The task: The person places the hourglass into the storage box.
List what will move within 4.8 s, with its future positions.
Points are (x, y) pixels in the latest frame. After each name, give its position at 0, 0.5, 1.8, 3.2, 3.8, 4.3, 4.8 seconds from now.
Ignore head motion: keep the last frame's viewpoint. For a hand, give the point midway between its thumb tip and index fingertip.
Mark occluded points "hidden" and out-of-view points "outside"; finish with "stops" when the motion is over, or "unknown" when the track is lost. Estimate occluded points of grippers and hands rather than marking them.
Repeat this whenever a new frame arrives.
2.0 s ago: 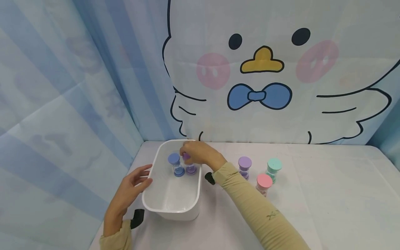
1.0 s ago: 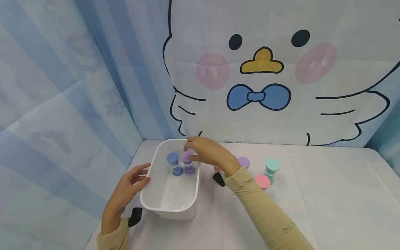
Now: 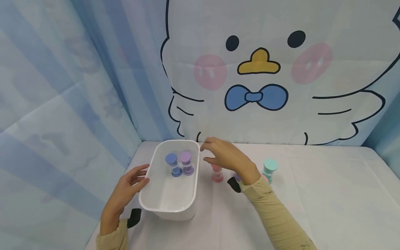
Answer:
pink hourglass: (217, 172) (217, 172) (217, 170) (214, 164) (212, 161) (211, 158) (210, 155)
right hand: (204, 156) (210, 160) (213, 165) (210, 158) (209, 154) (208, 152) (205, 150)

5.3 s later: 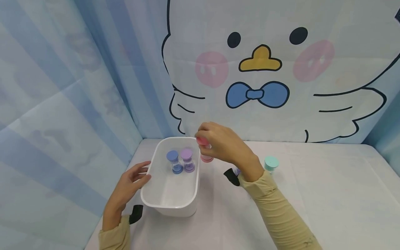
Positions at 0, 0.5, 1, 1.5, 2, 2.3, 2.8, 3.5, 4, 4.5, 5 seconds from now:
pink hourglass: (205, 149) (200, 148) (192, 149) (187, 151) (182, 154) (180, 156) (177, 159) (174, 162) (173, 164) (171, 168) (171, 171)
right hand: (200, 145) (196, 142) (190, 144) (182, 145) (177, 148) (175, 150) (173, 153) (170, 155) (168, 159) (167, 163) (167, 166)

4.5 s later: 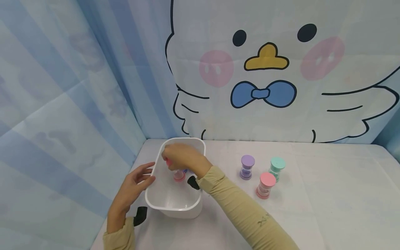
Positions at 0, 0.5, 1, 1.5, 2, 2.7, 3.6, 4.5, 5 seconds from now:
right hand: (171, 164) (171, 168) (172, 169) (172, 170) (170, 166) (178, 163) (193, 162) (214, 160) (226, 160)

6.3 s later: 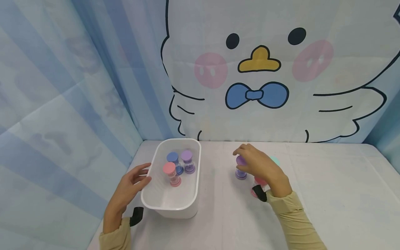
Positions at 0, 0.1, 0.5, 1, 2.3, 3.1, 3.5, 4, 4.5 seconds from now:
purple hourglass: (241, 167) (241, 167) (241, 167) (240, 168) (236, 161) (227, 158) (223, 156) (215, 153) (212, 152)
right hand: (237, 161) (238, 162) (239, 163) (239, 163) (232, 156) (225, 151) (220, 148) (213, 145) (209, 144)

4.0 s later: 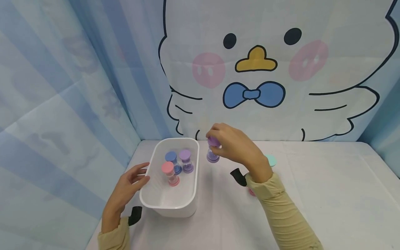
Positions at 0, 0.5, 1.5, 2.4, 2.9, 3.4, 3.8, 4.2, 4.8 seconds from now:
purple hourglass: (213, 150) (210, 148) (194, 149) (185, 153) (182, 157) (181, 162) (181, 164) (181, 166) (181, 169)
right hand: (211, 144) (207, 143) (192, 143) (182, 147) (179, 153) (178, 156) (178, 158) stops

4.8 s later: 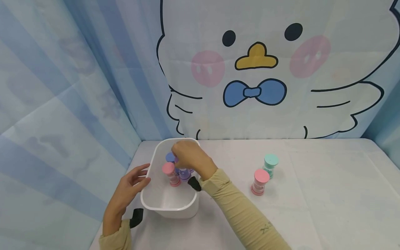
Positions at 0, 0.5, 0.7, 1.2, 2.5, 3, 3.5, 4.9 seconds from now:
right hand: (180, 161) (180, 164) (180, 164) (181, 165) (182, 164) (185, 164) (191, 166) (227, 164)

